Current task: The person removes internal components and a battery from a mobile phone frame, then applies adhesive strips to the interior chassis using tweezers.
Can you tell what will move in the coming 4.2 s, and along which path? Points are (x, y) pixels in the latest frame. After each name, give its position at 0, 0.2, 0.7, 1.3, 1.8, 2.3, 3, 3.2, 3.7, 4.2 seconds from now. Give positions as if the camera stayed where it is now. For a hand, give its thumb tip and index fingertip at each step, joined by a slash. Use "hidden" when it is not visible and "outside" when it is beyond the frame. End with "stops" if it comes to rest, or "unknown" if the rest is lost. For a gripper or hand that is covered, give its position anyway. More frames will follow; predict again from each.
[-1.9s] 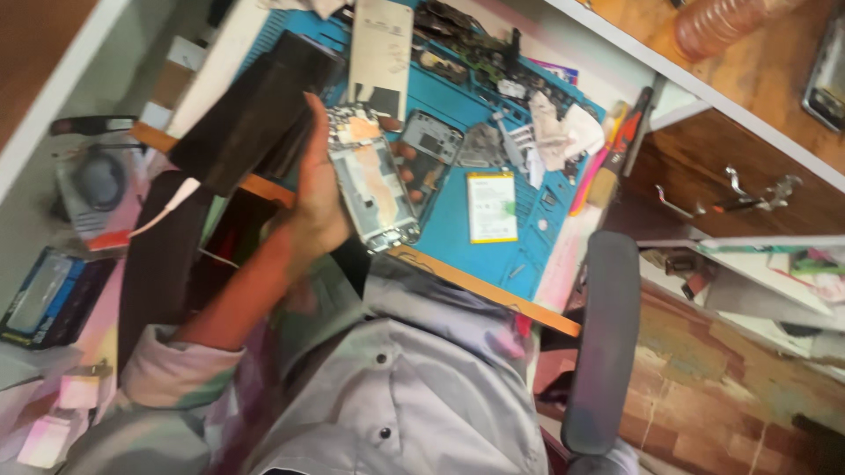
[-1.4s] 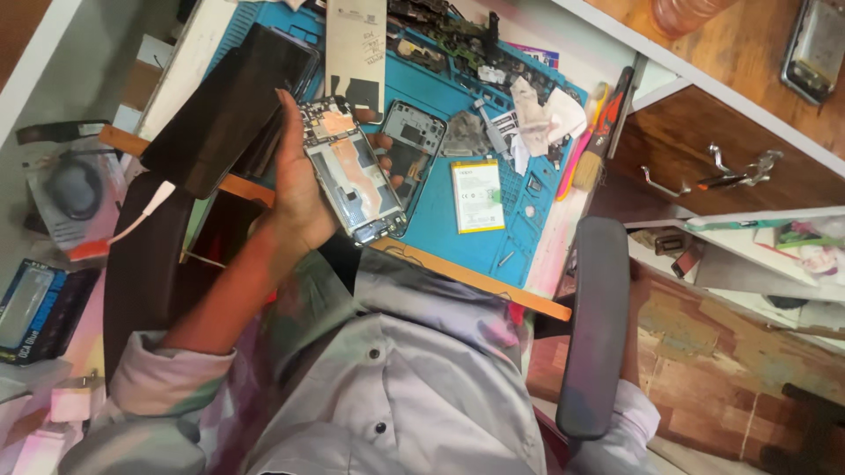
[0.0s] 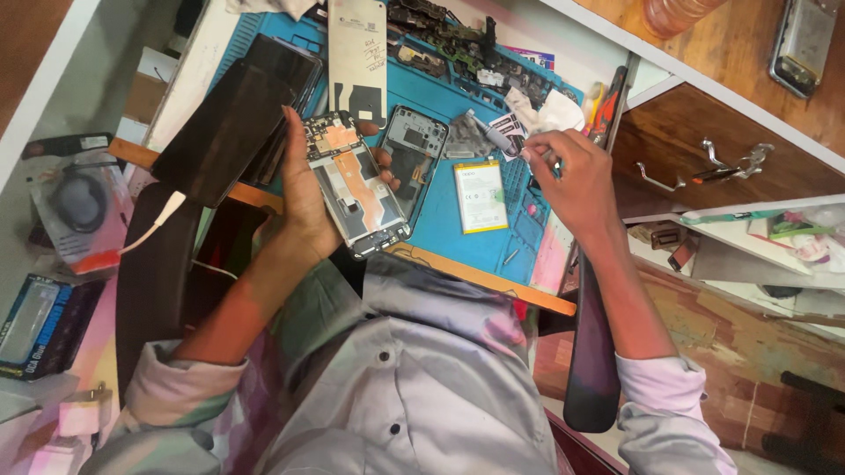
phone chassis with circuit board: (357, 185) (351, 188) (344, 214) (362, 201) (369, 201) (372, 202) (365, 196) (353, 186) (373, 203) (364, 222)
small thin dark blade: hidden hidden hidden hidden hidden hidden (554, 67) (541, 75) (495, 107) (437, 143)
crumpled grey stained cloth: (466, 137) (466, 137) (466, 137) (473, 133) (488, 115) (505, 93) stops
left hand: (276, 112)/(370, 132) (277, 111)/(374, 131) (325, 123)/(409, 144) (328, 117)/(406, 138) (331, 117)/(406, 138) (333, 119)/(405, 138) (364, 141)/(344, 112) (366, 136)/(349, 112) (395, 158)/(377, 127) (390, 167)/(378, 145)
right hand: (524, 155)/(527, 140) (505, 174)/(506, 145) (468, 158)/(470, 135) (505, 143)/(497, 117) (472, 142)/(473, 124) (530, 89)/(536, 79) (550, 72)/(552, 63) (537, 81)/(541, 69) (497, 111)/(500, 100) (449, 151)/(445, 139)

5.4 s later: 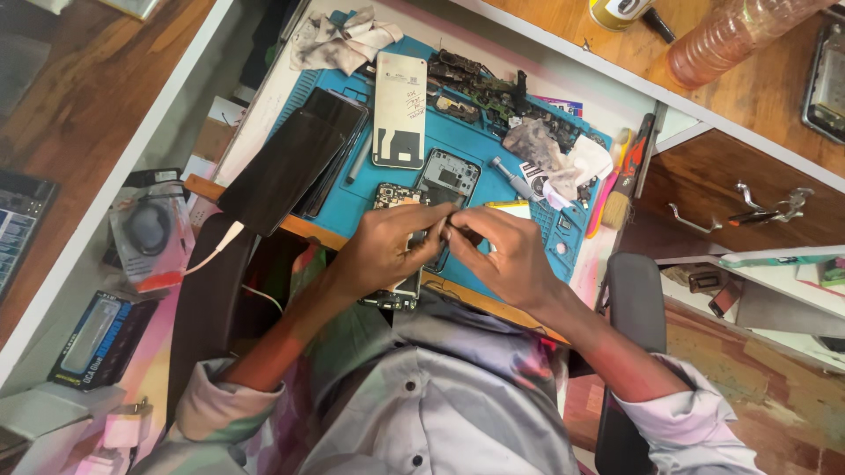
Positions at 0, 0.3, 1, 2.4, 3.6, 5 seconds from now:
small thin dark blade: (446, 224) (442, 232) (445, 230) hidden (451, 257) (451, 214)
left hand: (442, 229)/(451, 203) (442, 231)/(450, 210) (441, 231)/(452, 205) (450, 243)/(463, 215) (452, 257)/(456, 228) (445, 227)/(451, 221)
right hand: (451, 235)/(453, 225) (449, 243)/(453, 234) (451, 239)/(455, 224) (462, 248)/(474, 244) (453, 261)/(458, 248) (463, 228)/(461, 203)

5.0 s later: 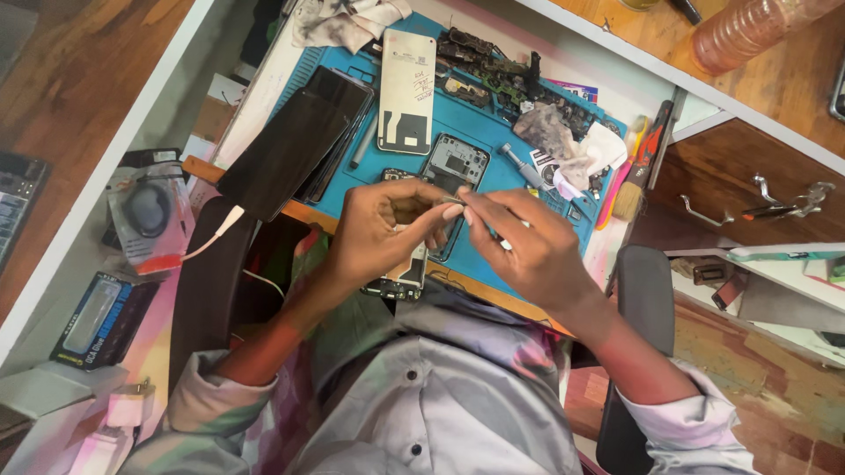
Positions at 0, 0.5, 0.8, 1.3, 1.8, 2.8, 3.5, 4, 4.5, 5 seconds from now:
small thin dark blade: (457, 201) (460, 201) (463, 211) (460, 220) (462, 221) (460, 212) (465, 210) (461, 221) (459, 212) (461, 211)
left hand: (450, 214)/(456, 207) (454, 220)/(453, 205) (453, 232)/(458, 209) (451, 240)/(454, 213) (450, 224)/(452, 205) (454, 218)/(452, 206) (457, 215)/(458, 194) (452, 228)/(460, 207) (446, 220)/(453, 191) (445, 224)/(457, 211)

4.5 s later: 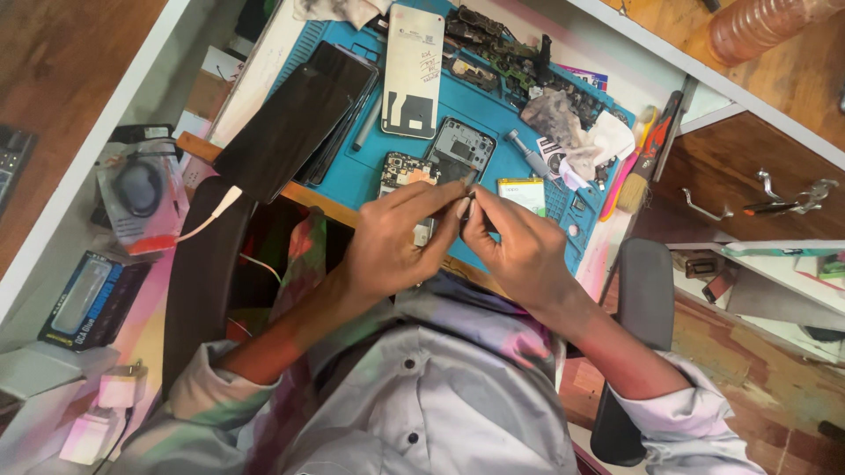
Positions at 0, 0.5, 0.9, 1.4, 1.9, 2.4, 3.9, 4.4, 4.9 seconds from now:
small thin dark blade: (467, 202) (469, 201) (472, 205) (466, 205) (465, 202) (457, 193) (461, 230) (459, 228) (467, 228)
left hand: (453, 209)/(462, 180) (452, 214)/(465, 200) (462, 217)/(462, 215) (461, 226)/(456, 215) (457, 208)/(453, 208) (455, 206)/(446, 198) (435, 223)/(457, 215) (428, 240)/(452, 225) (442, 227)/(459, 222)
right hand: (472, 205)/(475, 185) (471, 211)/(473, 188) (467, 225)/(469, 215) (466, 215)/(464, 217) (474, 205)/(461, 212) (502, 183)/(500, 188) (461, 248)/(468, 233) (456, 261)/(462, 235) (475, 237)/(461, 216)

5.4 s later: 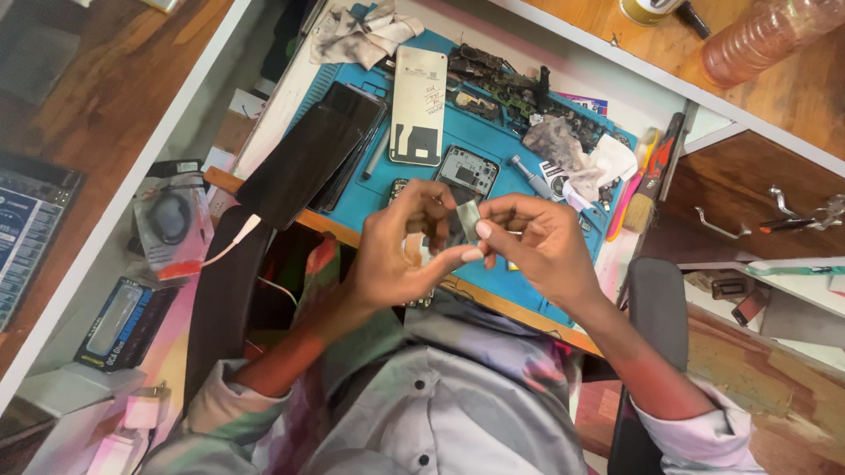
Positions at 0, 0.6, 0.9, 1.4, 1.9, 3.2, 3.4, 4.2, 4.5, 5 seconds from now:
phone chassis with circuit board: (413, 244) (413, 244) (413, 244) (413, 244) (413, 244) (413, 244) (413, 244) (399, 205) (365, 210) (401, 248)
small thin dark blade: (469, 220) (465, 213) (465, 220) (462, 223) (466, 232) (470, 219) (514, 168) (600, 126) hidden hidden
left hand: (471, 251)/(450, 210) (463, 226)/(454, 229) (466, 229)/(449, 233) (468, 228)/(456, 234) (483, 250)/(464, 260) (471, 228)/(462, 233) (415, 182)/(406, 189) (375, 166)/(380, 146) (326, 130)/(436, 143) (361, 155)/(485, 176)
right hand: (484, 232)/(474, 221) (469, 238)/(470, 211) (468, 243)/(469, 230) (468, 247)/(464, 229) (501, 220)/(490, 210) (482, 237)/(480, 224) (522, 183)/(524, 179) (601, 134)/(598, 135) (580, 143)/(568, 161) (571, 143)/(553, 149)

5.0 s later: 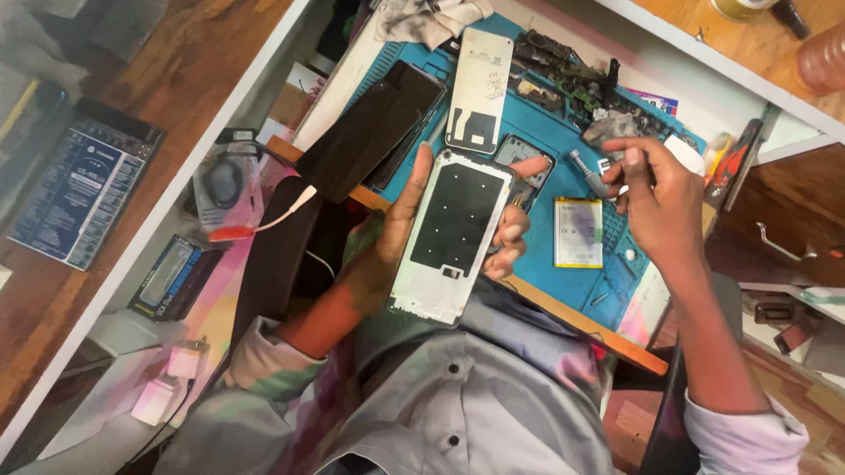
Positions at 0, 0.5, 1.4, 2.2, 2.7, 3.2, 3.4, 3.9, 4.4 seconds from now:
phone chassis with circuit board: (449, 237) (490, 274) (573, 308) (576, 303) (539, 207) (543, 208) (539, 210) (549, 213) (554, 213)
small thin dark blade: hidden hidden hidden hidden (663, 161) (520, 222) stops
left hand: (414, 140)/(538, 171) (452, 152)/(576, 167) (513, 112)/(691, 137) (507, 131)/(684, 156) (441, 184)/(515, 81) (458, 214)/(535, 184) (460, 186)/(530, 201) (474, 194)/(530, 211) (485, 196)/(536, 201)
right hand: (631, 145)/(609, 151) (630, 146)/(628, 152) (677, 170)/(749, 233) (735, 235)/(726, 327) (672, 179)/(691, 149) (537, 233)/(548, 210) (538, 238)/(549, 213) (542, 235)/(554, 211) (537, 241)/(554, 210)

